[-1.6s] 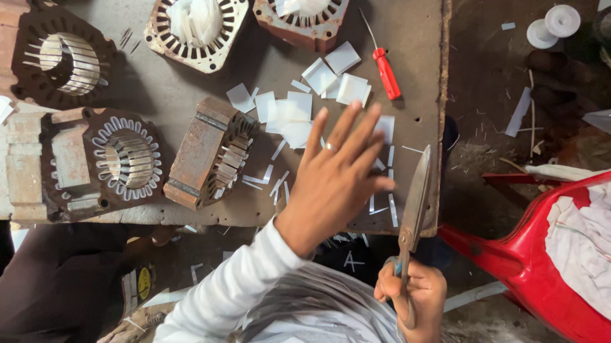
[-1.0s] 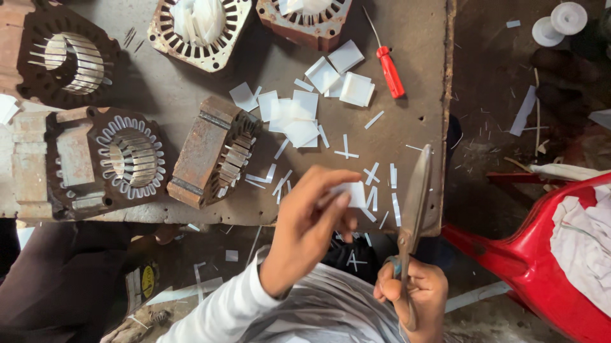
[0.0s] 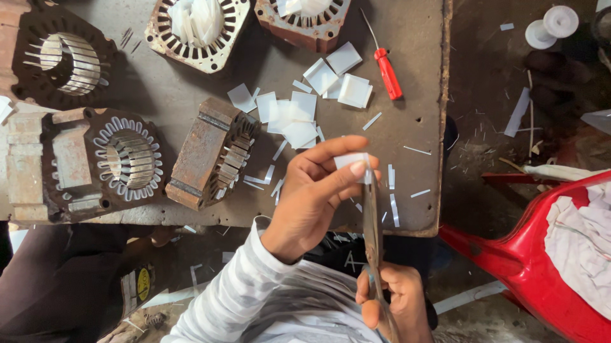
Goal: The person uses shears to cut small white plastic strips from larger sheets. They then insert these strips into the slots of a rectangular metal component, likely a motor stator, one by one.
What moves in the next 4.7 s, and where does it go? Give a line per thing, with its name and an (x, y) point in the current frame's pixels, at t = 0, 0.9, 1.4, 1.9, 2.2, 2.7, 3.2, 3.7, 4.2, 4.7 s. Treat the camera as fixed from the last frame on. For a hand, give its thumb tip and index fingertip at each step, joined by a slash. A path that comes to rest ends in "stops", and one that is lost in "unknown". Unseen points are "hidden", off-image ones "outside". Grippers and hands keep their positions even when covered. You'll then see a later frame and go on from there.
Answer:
large metal shears: (373, 238) (386, 238) (373, 242) (373, 239) (374, 239) (406, 235) (419, 233) (415, 233) (419, 234) (420, 233)
small white plastic sheet: (352, 167) (342, 163) (342, 162) (356, 168) (356, 174) (400, 124) (368, 128) (347, 128) (324, 127) (324, 127)
small white plastic sheet: hidden hidden hidden hidden hidden hidden hidden hidden (355, 144) (341, 220)
left hand: (358, 167)/(364, 142) (341, 164)/(342, 138) (347, 160)/(354, 145) (362, 168)/(368, 148) (367, 174)/(370, 156) (303, 132)/(314, 105) (383, 184)/(375, 143) (376, 143)/(366, 100) (364, 158)/(361, 132) (336, 255)/(345, 233)
right hand: (370, 321)/(367, 295) (361, 293)/(374, 295) (365, 316)/(368, 297) (372, 318)/(367, 295) (357, 304)/(371, 296) (385, 284)/(387, 294) (400, 282)/(393, 279) (392, 277)/(388, 281) (395, 271)/(392, 280) (398, 278)/(394, 280)

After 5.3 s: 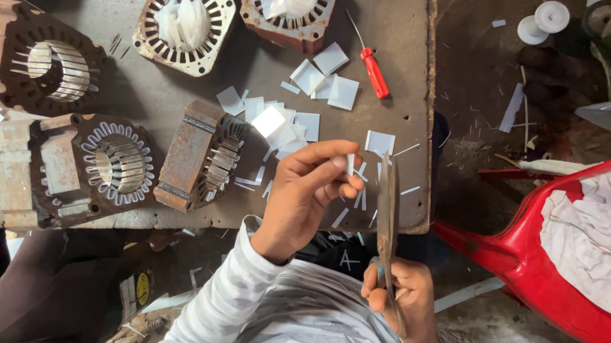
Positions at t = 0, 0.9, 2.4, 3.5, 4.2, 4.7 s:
large metal shears: (387, 238) (372, 238) (369, 239) (408, 231) (381, 237) (366, 240)
small white plastic sheet: (346, 164) (348, 171) (348, 166) (293, 152) stops
small white plastic sheet: (380, 143) (380, 143) (380, 143) (370, 212) (345, 161) (337, 154)
left hand: (339, 160)/(353, 146) (361, 171)/(369, 154) (354, 168)/(361, 148) (353, 239)/(362, 213) (340, 158)/(356, 145) (338, 155)/(343, 134)
right hand: (376, 307)/(372, 290) (347, 290)/(366, 295) (365, 313)/(360, 291) (389, 282)/(384, 278) (373, 309)/(368, 293) (362, 313)/(361, 294)

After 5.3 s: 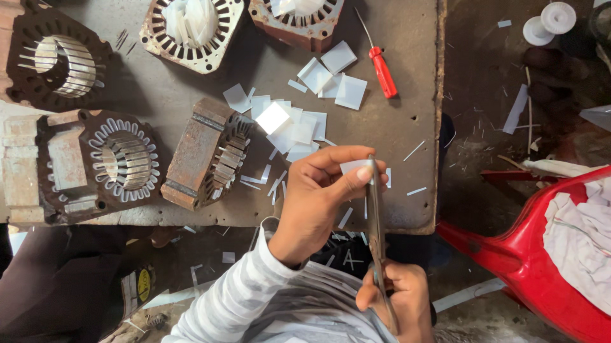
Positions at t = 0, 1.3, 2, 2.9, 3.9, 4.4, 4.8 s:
large metal shears: (376, 238) (367, 242) (378, 234) (397, 233) (376, 240) stops
small white plastic sheet: (356, 171) (343, 158) (353, 157) hidden hidden hidden hidden
small white plastic sheet: (350, 92) (350, 92) (350, 92) (363, 136) (345, 150) (363, 169) (359, 171)
left hand: (366, 172)/(370, 152) (347, 160)/(354, 136) (353, 155)/(360, 133) (345, 160)/(368, 119) (350, 151)/(356, 129) (370, 171)/(377, 148) (370, 175)/(375, 151)
right hand: (357, 300)/(368, 292) (366, 318)/(364, 296) (362, 287)/(372, 288) (373, 271)/(376, 279) (374, 312)/(367, 296) (371, 315)/(365, 289) (357, 288)/(366, 293)

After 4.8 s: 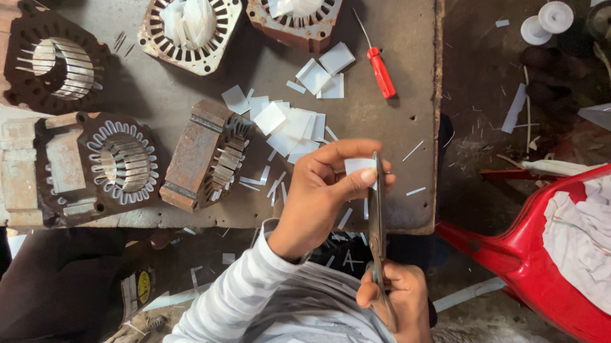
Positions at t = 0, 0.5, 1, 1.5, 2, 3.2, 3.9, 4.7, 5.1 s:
large metal shears: (377, 238) (390, 239) (375, 241) (380, 239) (392, 239) (393, 239) (370, 243) (377, 238) (384, 237)
small white plastic sheet: (360, 171) (357, 160) (347, 154) (363, 171) hidden hidden hidden hidden hidden
small white plastic sheet: (313, 76) (313, 76) (313, 76) (313, 76) (313, 76) (351, 141) (349, 151) (355, 164) (350, 156)
left hand: (371, 174)/(376, 151) (356, 153)/(365, 143) (351, 155)/(356, 130) (371, 171)/(376, 153) (319, 144)/(330, 121) (353, 137)/(356, 118) (354, 150)/(361, 125) (359, 151)/(351, 146) (345, 157)/(358, 134)
right hand: (358, 288)/(366, 293) (379, 302)/(374, 291) (373, 313)/(368, 297) (371, 311)/(370, 292) (368, 285)/(377, 294) (373, 295)/(377, 288) (366, 317)/(364, 294) (357, 288)/(369, 292) (370, 305)/(371, 290)

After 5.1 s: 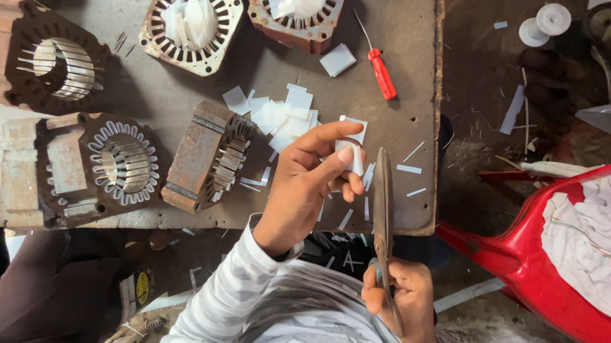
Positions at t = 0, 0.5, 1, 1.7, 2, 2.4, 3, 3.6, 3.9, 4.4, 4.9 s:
large metal shears: (383, 236) (374, 240) (378, 237) (401, 228) (404, 228) (400, 228) (374, 239) (374, 237) (379, 235) (382, 236) (371, 240)
small white plastic sheet: (349, 155) (346, 149) (365, 167) hidden hidden hidden hidden hidden hidden hidden hidden
small white plastic sheet: (353, 129) (353, 129) (353, 129) (353, 129) (377, 217) (357, 182) (350, 154) (359, 169) (359, 168) (358, 160) (354, 156)
left hand: (345, 156)/(357, 133) (348, 150)/(354, 124) (371, 169)/(378, 148) (363, 163)/(358, 124) (365, 244)/(374, 211) (350, 179)/(363, 166) (351, 153)/(356, 126) (367, 168)/(372, 149) (354, 153)/(355, 141) (349, 152)/(363, 137) (353, 156)/(358, 129)
right hand: (369, 304)/(370, 289) (370, 314)/(368, 293) (376, 310)/(370, 287) (384, 274)/(382, 280) (386, 278)/(382, 281) (382, 281)/(379, 281) (372, 312)/(367, 293) (362, 302)/(368, 290) (363, 291)/(371, 292) (356, 297)/(374, 287) (369, 311)/(367, 292)

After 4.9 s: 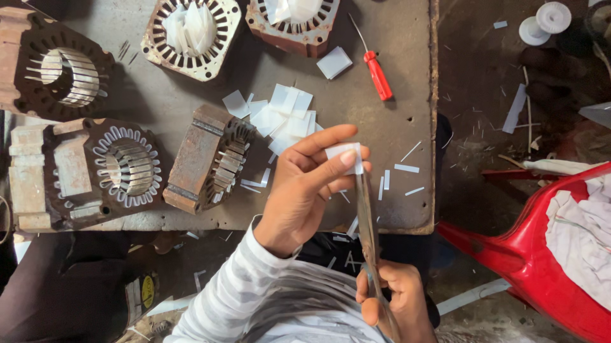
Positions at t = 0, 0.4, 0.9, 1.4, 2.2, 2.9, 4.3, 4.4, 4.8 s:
large metal shears: (369, 242) (374, 240) (392, 236) (393, 235) (394, 234) (372, 241) (388, 237) (386, 238) (369, 241)
small white plastic sheet: (345, 158) (353, 172) hidden hidden hidden hidden hidden hidden hidden
small white plastic sheet: (334, 62) (334, 62) (334, 62) (356, 129) (353, 144) (341, 149) (350, 161) (348, 158) (342, 152)
left hand: (347, 158)/(352, 132) (362, 173)/(368, 153) (323, 128)/(319, 90) (359, 154)/(350, 135) (357, 144)/(352, 130) (346, 148)/(351, 128) (349, 156)/(361, 146) (349, 155)/(359, 138) (345, 156)/(351, 131)
right hand: (367, 313)/(367, 294) (356, 302)/(370, 295) (378, 279)/(380, 289) (372, 275)/(376, 285) (371, 270)/(377, 281) (371, 318)/(366, 294) (375, 304)/(374, 290) (378, 307)/(374, 293) (371, 318)/(366, 296)

